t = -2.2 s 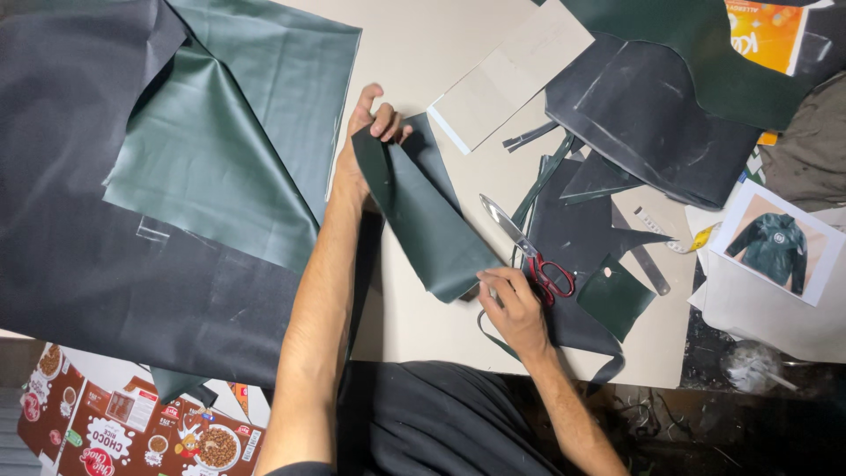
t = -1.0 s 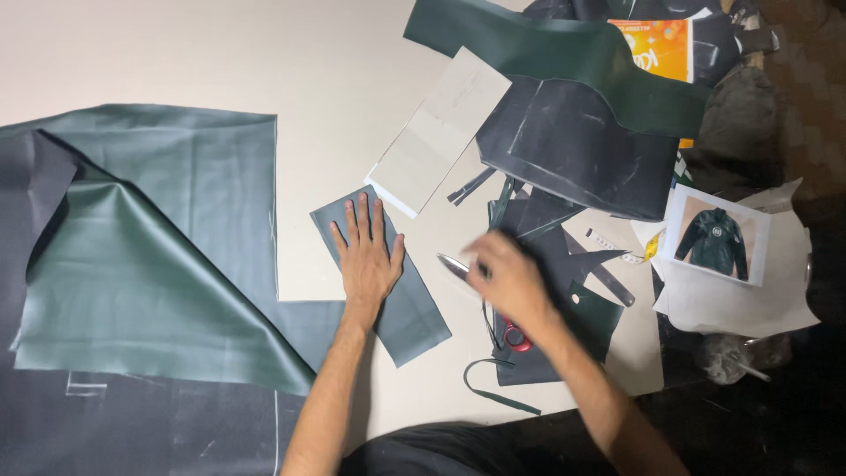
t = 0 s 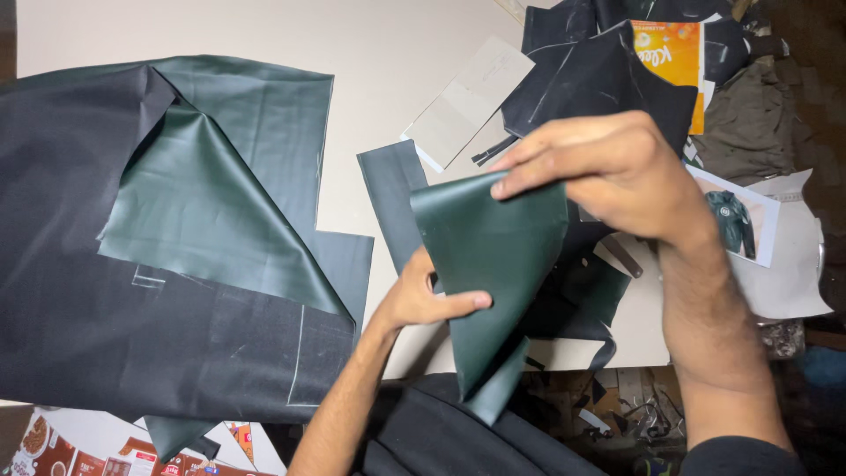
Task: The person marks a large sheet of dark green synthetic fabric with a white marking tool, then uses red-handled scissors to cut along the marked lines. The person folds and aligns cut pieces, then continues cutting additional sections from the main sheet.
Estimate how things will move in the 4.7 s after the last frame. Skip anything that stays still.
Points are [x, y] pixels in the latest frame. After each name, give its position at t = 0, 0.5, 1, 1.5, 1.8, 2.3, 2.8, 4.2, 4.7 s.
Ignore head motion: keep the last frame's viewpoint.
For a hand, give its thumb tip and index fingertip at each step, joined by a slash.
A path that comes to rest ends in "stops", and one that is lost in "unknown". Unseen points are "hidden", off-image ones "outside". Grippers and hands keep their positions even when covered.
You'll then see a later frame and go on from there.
green fabric rectangle: [393, 192] [393, 192] [393, 192] [393, 192] [393, 192] [393, 192] [393, 192] [429, 264] [423, 292]
long green fabric strip: [492, 271] [433, 210] [409, 211] [410, 221] [425, 160] [385, 138] [376, 134] [391, 180] [391, 180]
left hand: [490, 302]/[488, 235] [432, 257]/[425, 248] [418, 273]/[407, 261] [421, 282]/[415, 274] [411, 157]/[403, 146] [370, 162]/[353, 141] [393, 249]/[385, 210] [422, 362]/[413, 337] [405, 319]/[399, 292]
right hand: [569, 180]/[504, 177] [438, 125]/[430, 123] [426, 134]/[411, 127] [393, 153]/[388, 134] [471, 99]/[464, 92] [406, 241]/[411, 211] [419, 259]/[437, 223] [456, 304]/[462, 276] [454, 323]/[468, 291]

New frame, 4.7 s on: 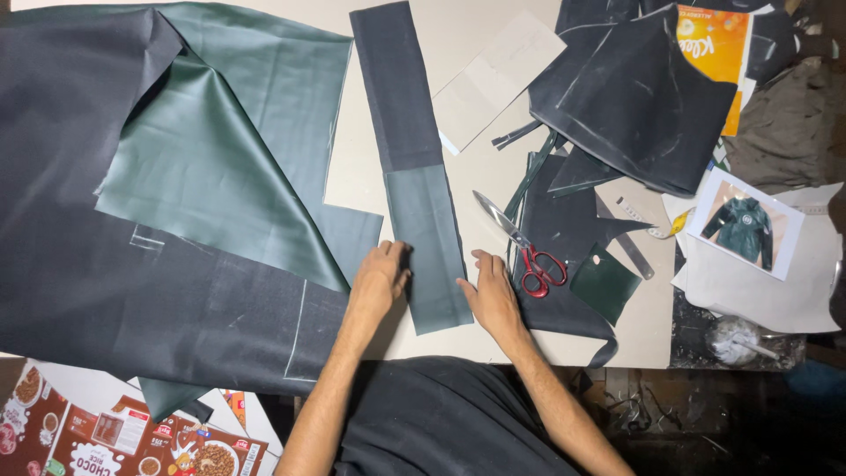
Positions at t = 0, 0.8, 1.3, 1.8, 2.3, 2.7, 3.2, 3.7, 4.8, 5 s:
large dark green fabric sheet: [165, 205] [165, 205] [165, 205] [165, 205] [165, 205] [165, 205] [165, 205] [165, 205] [200, 186] [222, 180]
green fabric rectangle: [428, 249] [435, 241] [439, 234] [500, 198] [538, 375] [662, 324] [697, 262] [697, 235] stops
long green fabric strip: [400, 119] [410, 103] [416, 95] [505, 184] [509, 342] [622, 348] [650, 248] [657, 221] stops
white marking chalk: hidden hidden [461, 140] [532, 216] [692, 261] outside hidden hidden hidden hidden
left hand: [408, 276]/[404, 247] [404, 175]/[378, 146] [413, 182]/[380, 143] [446, 196]/[446, 165] [469, 326]/[477, 286] [530, 284]/[523, 274] [473, 242]/[478, 216] [305, 339]/[300, 326] [218, 331]/[212, 331] [228, 328]/[225, 329]
right hand: [458, 285]/[476, 253] [437, 168]/[455, 152] [438, 163]/[450, 140] [521, 202]/[530, 161] [533, 343]/[529, 313] [786, 283]/[785, 253] [693, 334]/[702, 339] [533, 271]/[547, 263] [382, 288]/[411, 257] [397, 270]/[417, 242]

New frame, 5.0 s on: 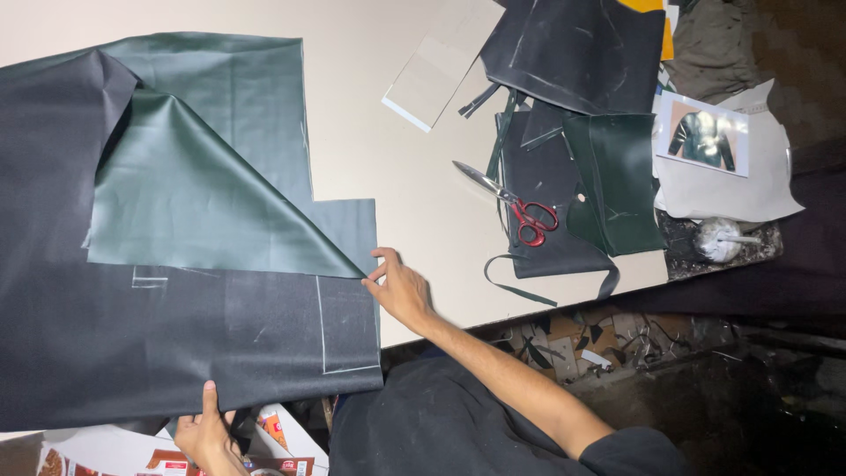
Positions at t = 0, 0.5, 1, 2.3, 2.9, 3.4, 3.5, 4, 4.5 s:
large dark green fabric sheet: [178, 238] [158, 223] [164, 236] [229, 193] [273, 184] [207, 224] [183, 244] [92, 228] [105, 226]
rectangular cardboard template: [440, 59] [440, 59] [441, 50] [701, 123] [682, 181] stops
left hand: [210, 386]/[207, 389] [223, 363]/[208, 374] [313, 349]/[259, 328] [304, 316]/[267, 298] [296, 227]/[290, 229] [346, 242]/[316, 230] [346, 236]/[314, 223] [196, 322]/[181, 297] [85, 428]/[44, 396]
right hand: [366, 282]/[379, 252] [381, 222]/[394, 199] [403, 123]/[411, 104] [671, 175]/[702, 155] [734, 219]/[763, 208] [546, 193]/[551, 178] [474, 230]/[474, 217] [328, 403]/[315, 374] [326, 373]/[314, 363]

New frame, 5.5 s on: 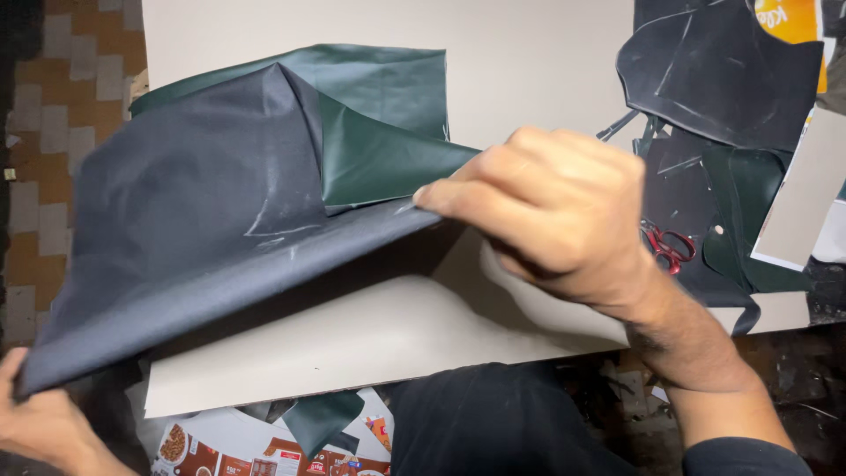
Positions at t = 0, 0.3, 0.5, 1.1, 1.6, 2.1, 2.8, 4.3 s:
large dark green fabric sheet: [251, 212] [247, 205] [270, 191] [275, 161] [288, 66] [300, 5] [301, 161] [315, 156]
left hand: [85, 379]/[78, 342] [231, 298]/[242, 266] [306, 275]/[322, 249] [352, 248]/[367, 222] [280, 246]/[280, 214] [197, 244]/[180, 212] [129, 249]/[95, 224] [306, 234]/[301, 207]
right hand: [469, 201]/[435, 194] [508, 184]/[471, 183] [479, 274]/[455, 283] [351, 348]/[347, 327] outside unknown

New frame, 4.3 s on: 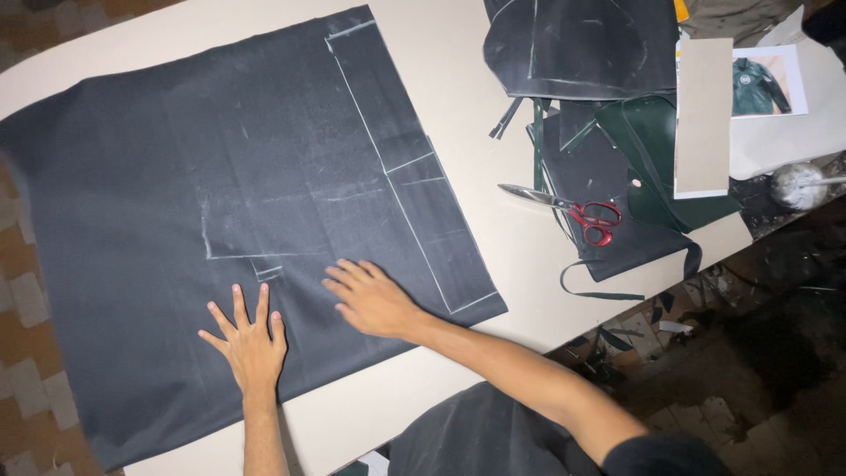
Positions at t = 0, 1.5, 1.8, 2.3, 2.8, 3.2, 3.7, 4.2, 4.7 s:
green fabric rectangle: [654, 152] [654, 152] [654, 152] [654, 152] [654, 152] [789, 75] [771, 130] [396, 240] [390, 318]
long green fabric strip: [625, 148] [625, 148] [625, 148] [625, 148] [625, 148] [753, 100] [692, 163] [373, 259] [386, 372]
left hand: [276, 314]/[263, 286] [298, 298]/[295, 262] [423, 305]/[425, 277] [505, 305]/[501, 278] [530, 314]/[522, 286] [568, 280]/[563, 249] [575, 261]/[518, 223] [346, 296]/[337, 280] [333, 342]/[325, 346]
right hand: [340, 309]/[329, 280] [528, 311]/[516, 298] [622, 268]/[620, 257] [741, 161]/[755, 144] [695, 111]/[690, 107] outside/[837, 1] [820, 31]/[769, 31] [437, 141]/[423, 120] [463, 298]/[469, 281]

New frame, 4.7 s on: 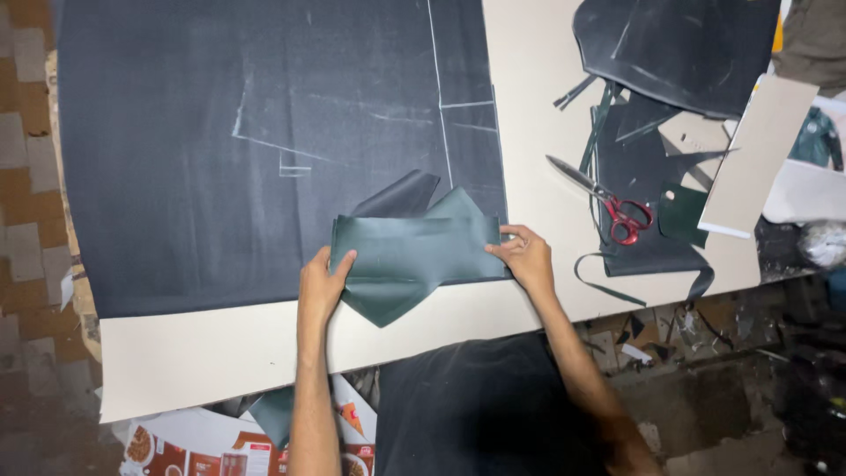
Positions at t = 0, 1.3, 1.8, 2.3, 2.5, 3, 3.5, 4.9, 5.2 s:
green fabric rectangle: [416, 249] [420, 153] [416, 135] stops
green fabric rectangle: hidden [415, 271] [415, 271] [417, 272] [424, 279] [427, 269] [412, 156] [403, 162] [402, 162]
long green fabric strip: [394, 299] [396, 324] stops
white marking chalk: hidden hidden hidden hidden [516, 283] [521, 263] hidden hidden hidden
left hand: [354, 254]/[344, 257] [330, 174]/[320, 166] [337, 176]/[314, 154] [347, 287]/[317, 265] [348, 286]/[334, 270] [342, 281]/[339, 274] [333, 156]/[325, 154] [326, 164]/[314, 162] [324, 163]/[313, 163]
right hand: [488, 252]/[498, 238] [506, 168]/[516, 155] [484, 167]/[500, 156] [490, 282]/[507, 261] [492, 283]/[503, 275] [499, 263]/[506, 256] [482, 153]/[497, 141] [476, 152]/[495, 146] [475, 152]/[494, 143]

